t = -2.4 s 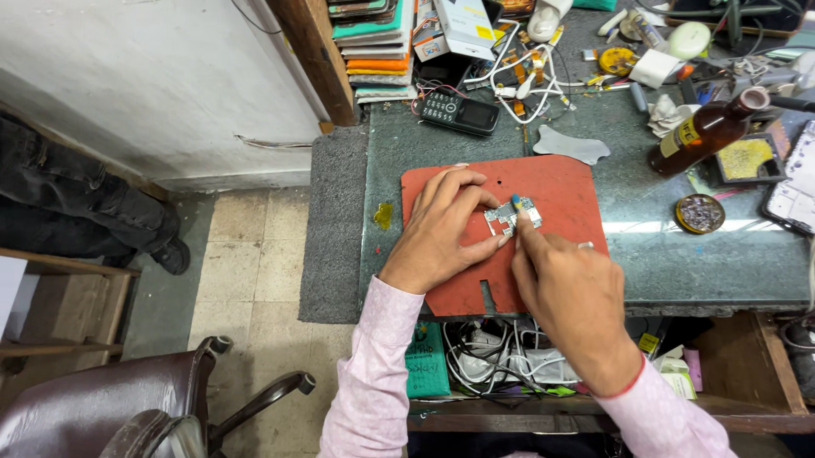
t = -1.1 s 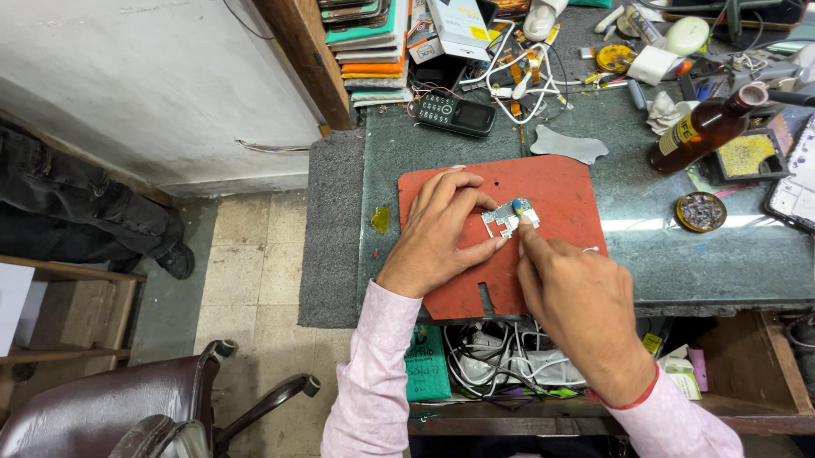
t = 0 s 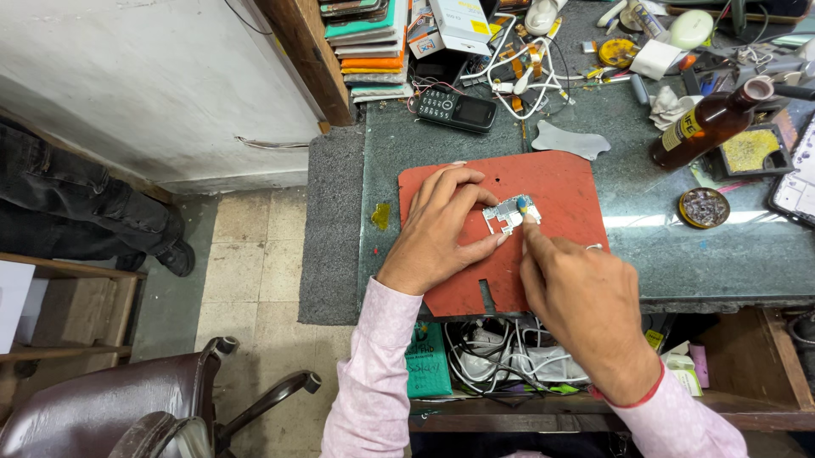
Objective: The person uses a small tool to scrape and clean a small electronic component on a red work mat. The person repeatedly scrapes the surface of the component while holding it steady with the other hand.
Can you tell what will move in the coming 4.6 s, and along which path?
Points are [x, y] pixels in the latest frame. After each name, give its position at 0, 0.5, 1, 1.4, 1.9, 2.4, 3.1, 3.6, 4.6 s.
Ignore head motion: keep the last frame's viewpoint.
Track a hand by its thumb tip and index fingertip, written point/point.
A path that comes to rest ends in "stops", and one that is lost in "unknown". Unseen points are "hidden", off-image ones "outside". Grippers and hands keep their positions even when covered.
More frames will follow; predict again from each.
right hand: [529, 248]/[528, 222] [528, 242]/[527, 211] [524, 234]/[523, 205] [522, 240]/[521, 211] [520, 234]/[522, 202] [521, 236]/[523, 204] [524, 247]/[522, 215] [518, 241]/[517, 211] [519, 256]/[518, 226]

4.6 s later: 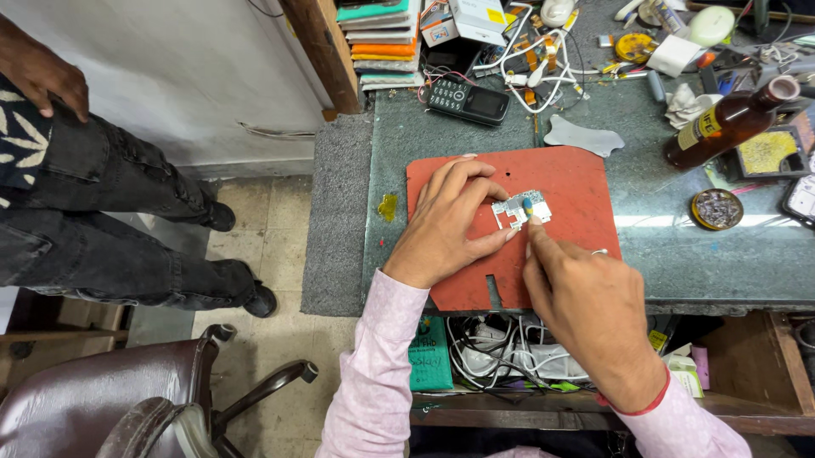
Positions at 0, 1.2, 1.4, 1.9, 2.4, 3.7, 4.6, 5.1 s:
small blue-tipped cleaning brush: [530, 212] [523, 229] [522, 226] [518, 218] [514, 214] [523, 217] [536, 204] [531, 205]
left hand: [507, 237]/[497, 200] [491, 219]/[496, 198] [491, 220]/[496, 198] [492, 221]/[497, 199] [494, 219]/[497, 197] [484, 206]/[494, 198] [514, 232]/[499, 194] [513, 233]/[503, 196]
right hand: [529, 251]/[530, 220] [530, 275]/[524, 237] [528, 270]/[523, 232] [529, 262]/[520, 226] [529, 260]/[519, 227] [547, 238]/[542, 221] [578, 206]/[552, 198] [578, 210]/[535, 201]

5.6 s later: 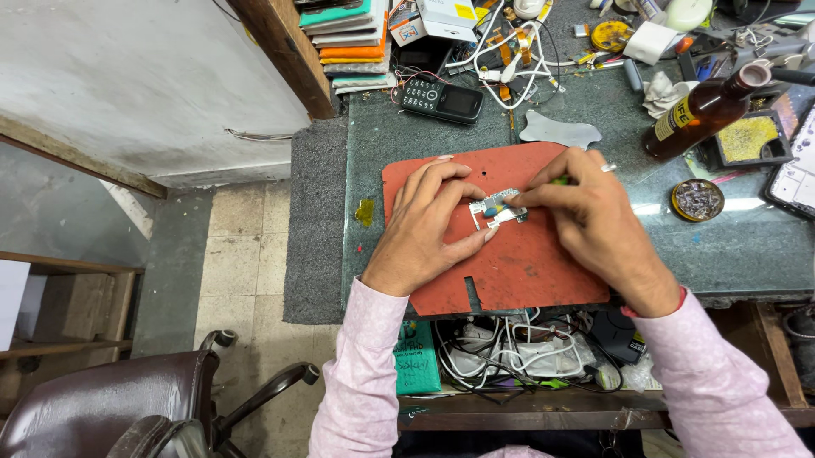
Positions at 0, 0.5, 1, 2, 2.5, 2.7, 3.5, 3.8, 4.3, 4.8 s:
small blue-tipped cleaning brush: [511, 204] [504, 206] [499, 212] [489, 216] [488, 211] [488, 209] [491, 206] [494, 221] stops
right hand: [557, 208]/[516, 202] [551, 208]/[512, 200] [527, 238]/[512, 216] [497, 256]/[492, 224] [498, 253]/[492, 214] [500, 252]/[492, 211] [499, 251]/[496, 209] [503, 266]/[496, 220] [508, 261]/[498, 222] [507, 259]/[495, 222]

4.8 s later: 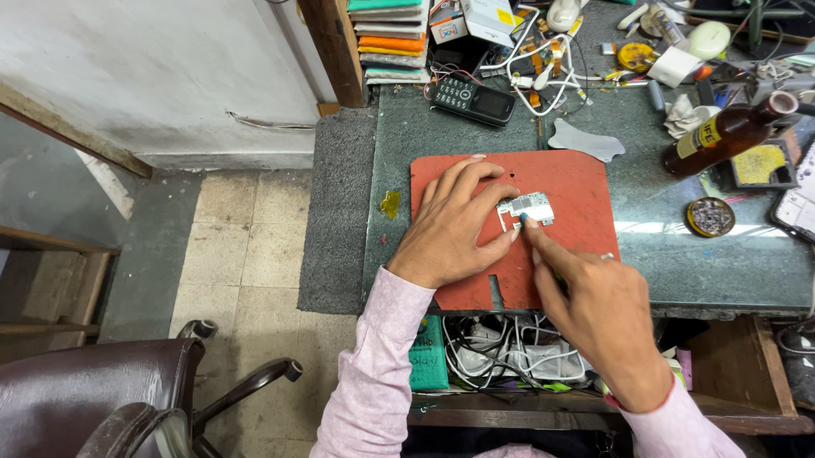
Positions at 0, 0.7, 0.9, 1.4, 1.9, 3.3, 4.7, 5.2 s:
small blue-tipped cleaning brush: [527, 221] [527, 207] [531, 220] [541, 217] [542, 213] [545, 218] [553, 208] [546, 212]
right hand: [538, 260]/[528, 223] [533, 247]/[526, 213] [538, 261]/[530, 220] [546, 255]/[542, 218] [544, 255]/[541, 219] [544, 261]/[542, 220] [553, 249]/[553, 211] [546, 252]/[545, 214]

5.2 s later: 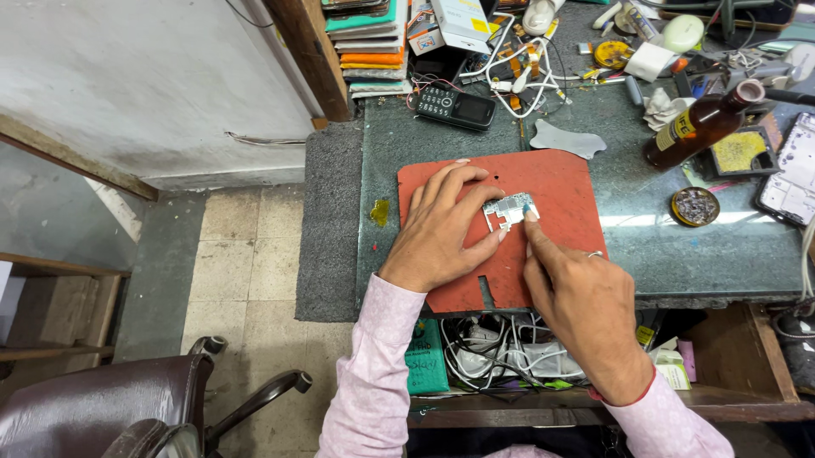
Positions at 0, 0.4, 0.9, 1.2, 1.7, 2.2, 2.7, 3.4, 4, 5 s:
small blue-tipped cleaning brush: [528, 214] [528, 208] [524, 217] [522, 202] [521, 208] [516, 205] [517, 202] [519, 213] [514, 207] [513, 203]
right hand: [531, 253]/[527, 216] [529, 253]/[527, 215] [525, 257]/[523, 217] [524, 243]/[522, 206] [524, 249]/[520, 212] [519, 248]/[515, 209] [521, 242]/[517, 206] [525, 251]/[517, 216] [521, 246]/[514, 214] [516, 243]/[511, 209]

